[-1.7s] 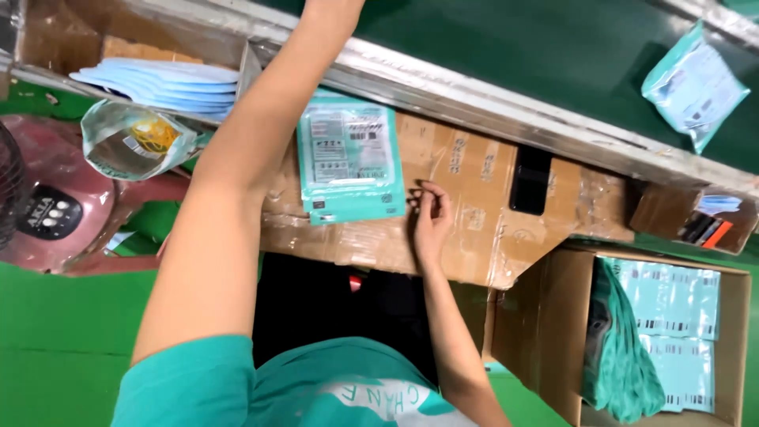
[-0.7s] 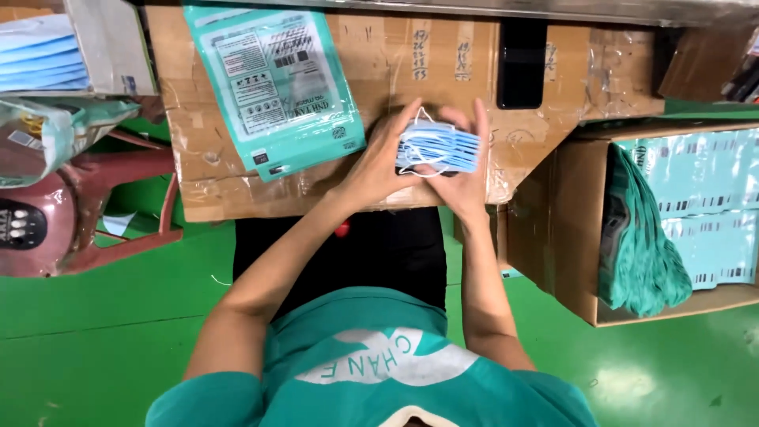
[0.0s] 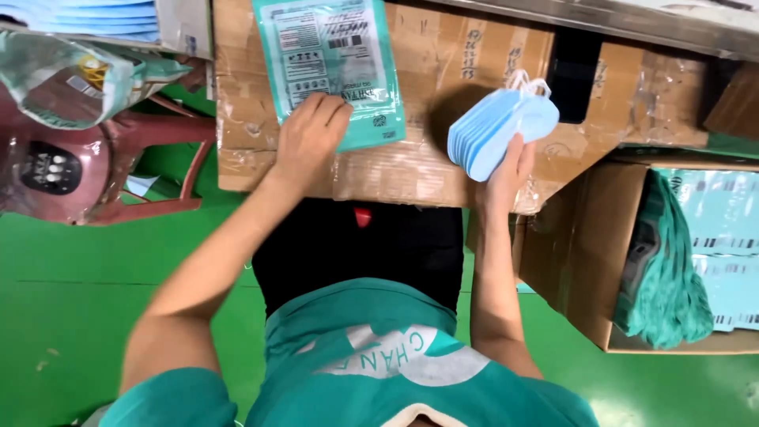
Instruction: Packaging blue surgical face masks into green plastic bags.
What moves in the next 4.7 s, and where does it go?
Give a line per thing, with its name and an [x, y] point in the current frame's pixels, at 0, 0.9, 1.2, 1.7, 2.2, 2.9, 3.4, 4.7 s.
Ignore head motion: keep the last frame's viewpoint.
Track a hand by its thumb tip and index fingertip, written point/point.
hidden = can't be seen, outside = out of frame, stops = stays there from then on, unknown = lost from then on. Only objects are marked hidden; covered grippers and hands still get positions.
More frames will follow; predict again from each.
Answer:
stack of blue face masks: [503, 130] [398, 142] [407, 139] [405, 105] [442, 116] [496, 182] [488, 183] [399, 157]
green plastic mask bag: [332, 69] [362, 69] [385, 48] [390, 51] [464, 111] [516, 173] [525, 181] [405, 135]
left hand: [345, 129]/[351, 111] [386, 125]/[383, 116] [353, 125]/[335, 102] [386, 124]/[384, 103] [464, 185]/[478, 164] [455, 115]/[453, 109] [434, 148]/[427, 142] [355, 110]/[356, 96]
right hand: [516, 138]/[519, 117] [405, 132]/[416, 122] [427, 127]/[439, 125] [421, 150]/[414, 132] [467, 164]/[484, 146] [553, 150]/[552, 148] [561, 180]/[572, 177] [534, 202]/[542, 194]

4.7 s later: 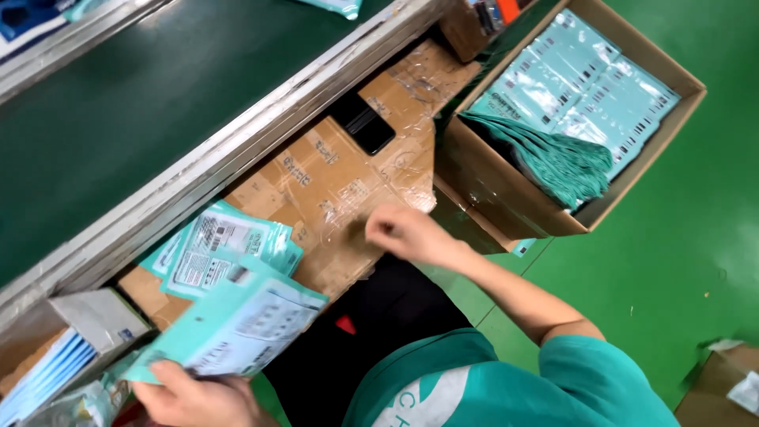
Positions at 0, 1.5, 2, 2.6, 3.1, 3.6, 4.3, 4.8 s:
green plastic mask bag: [231, 326] [13, 185] [13, 185] [13, 185] [13, 185] [13, 185] hidden hidden
stack of blue face masks: hidden outside outside hidden hidden hidden [255, 238] [256, 234]
right hand: [362, 257]/[360, 249] [279, 242]/[271, 243] outside outside [320, 278]/[317, 284] [308, 229]/[302, 220] [327, 230]/[314, 161] [322, 226]/[325, 147]

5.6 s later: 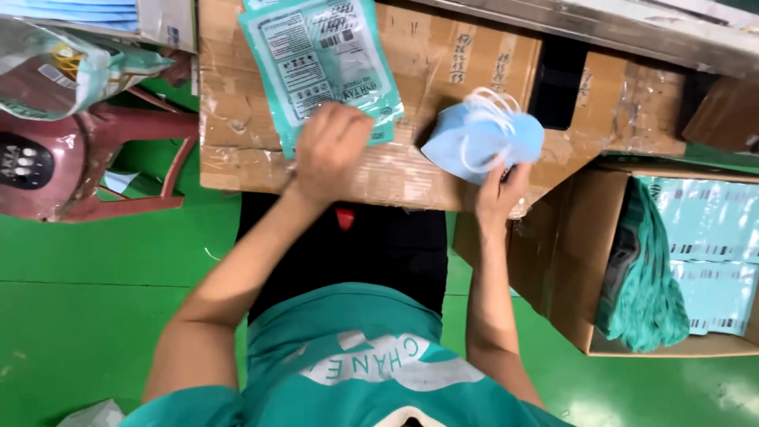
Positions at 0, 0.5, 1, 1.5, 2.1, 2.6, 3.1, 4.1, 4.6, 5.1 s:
stack of blue face masks: [484, 140] [377, 127] [394, 138] [408, 119] [383, 55] [400, 118] [418, 186] [388, 142] [373, 122] outside
green plastic mask bag: [320, 65] [314, 63] [345, 69] [377, 64] [382, 43] [462, 127] [428, 167] [390, 168] [368, 103] outside
left hand: [370, 140]/[373, 123] [354, 115]/[357, 98] [385, 141]/[380, 137] [383, 126]/[371, 108] [419, 178]/[424, 169] [397, 211]/[387, 185] [352, 211]/[347, 182] [388, 217]/[383, 204] [318, 77]/[321, 66] unknown
right hand: [501, 156]/[513, 139] [404, 116]/[415, 92] [410, 125]/[422, 111] [422, 121]/[443, 96] [420, 120]/[418, 114] [449, 159]/[457, 144] unknown

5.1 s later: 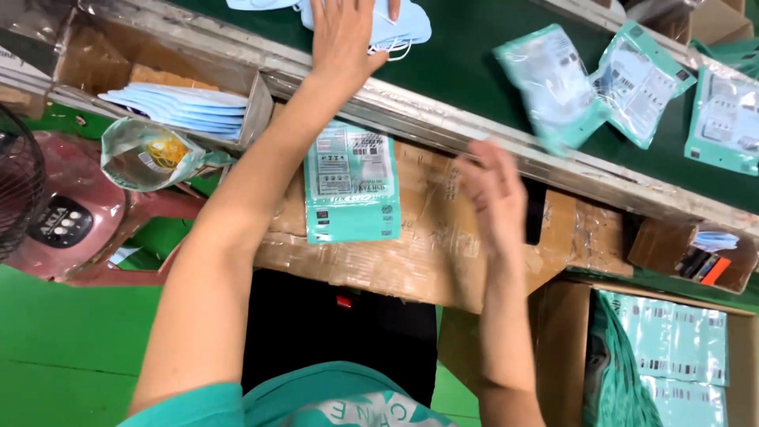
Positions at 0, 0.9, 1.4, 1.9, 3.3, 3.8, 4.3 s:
stack of blue face masks: hidden hidden hidden hidden outside outside [517, 229]
green plastic mask bag: [351, 180] [350, 174] [360, 170] [358, 175] [376, 182] stops
right hand: [485, 174]/[487, 143] [377, 215]/[399, 184] [378, 219]/[401, 187] [369, 211]/[398, 181] [414, 201]/[416, 182] [434, 202]/[434, 187] [496, 244]/[552, 221]

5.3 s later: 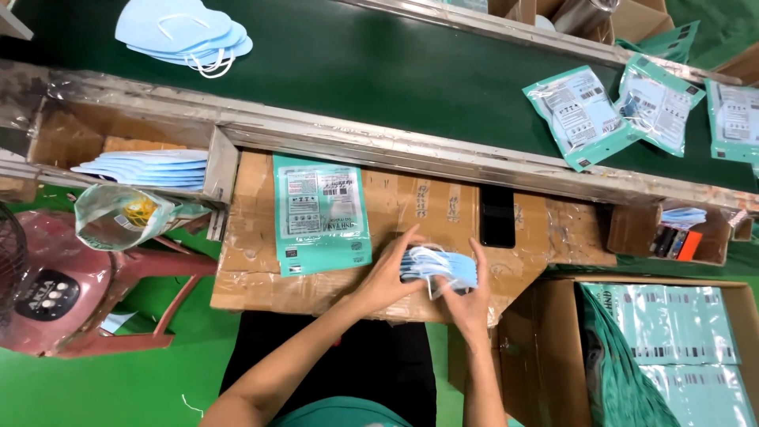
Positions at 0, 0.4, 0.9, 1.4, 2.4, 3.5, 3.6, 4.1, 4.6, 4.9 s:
stack of blue face masks: [439, 267] [449, 280] [461, 260] [358, 262] [402, 269] [391, 283] [390, 285] [387, 314] [376, 313] [369, 297]
green plastic mask bag: [321, 213] [321, 213] [310, 212] [312, 200] [381, 219] [374, 278] [384, 277] [388, 301] [365, 306] [369, 314]
left hand: [428, 288]/[421, 226] [433, 293]/[425, 240] [335, 258]/[342, 244] [341, 255]/[345, 237] [349, 267]/[328, 239] [376, 285]/[375, 269] [360, 276]/[360, 265] [364, 281]/[364, 276] [368, 298]/[365, 288] [375, 306]/[374, 297]
right hand: [432, 281]/[473, 239] [437, 289]/[469, 251] [470, 261]/[468, 248] [371, 252]/[368, 237] [404, 262]/[410, 250] [404, 290]/[412, 272] [428, 276]/[438, 258] [423, 282]/[424, 281] [396, 303]/[398, 292] [392, 309]/[391, 299]

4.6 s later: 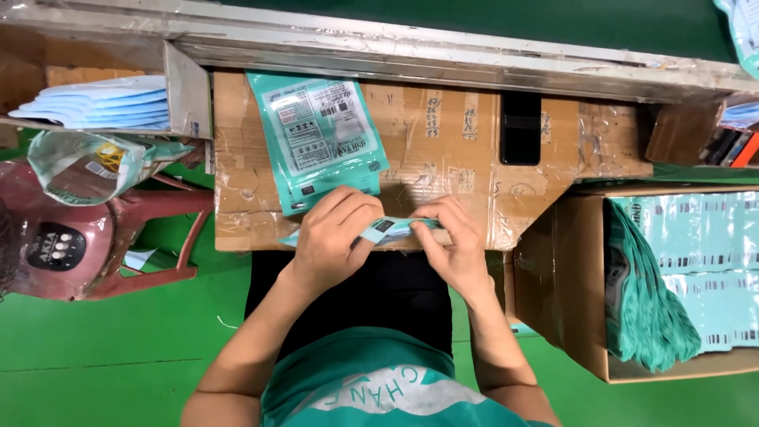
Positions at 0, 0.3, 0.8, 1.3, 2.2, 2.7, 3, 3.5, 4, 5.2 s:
stack of blue face masks: [391, 234] [383, 218] [367, 184] [682, 10] hidden hidden hidden hidden hidden hidden
green plastic mask bag: [379, 231] [384, 237] [370, 171] [678, 21] hidden hidden hidden hidden hidden hidden
stack of blue face masks: hidden hidden hidden hidden [452, 202] [433, 206] [444, 203] [452, 213] [465, 194] [381, 175]
left hand: [383, 225]/[379, 215] [391, 232]/[390, 223] [323, 148]/[325, 138] unknown
right hand: [414, 225]/[416, 214] [409, 231]/[409, 221] [438, 199]/[445, 167] [509, 110]/[512, 83] [448, 210]/[470, 173] [463, 226]/[468, 205] [484, 222]/[490, 178] [438, 224]/[471, 181] [485, 201]/[489, 184] [405, 164]/[394, 153]

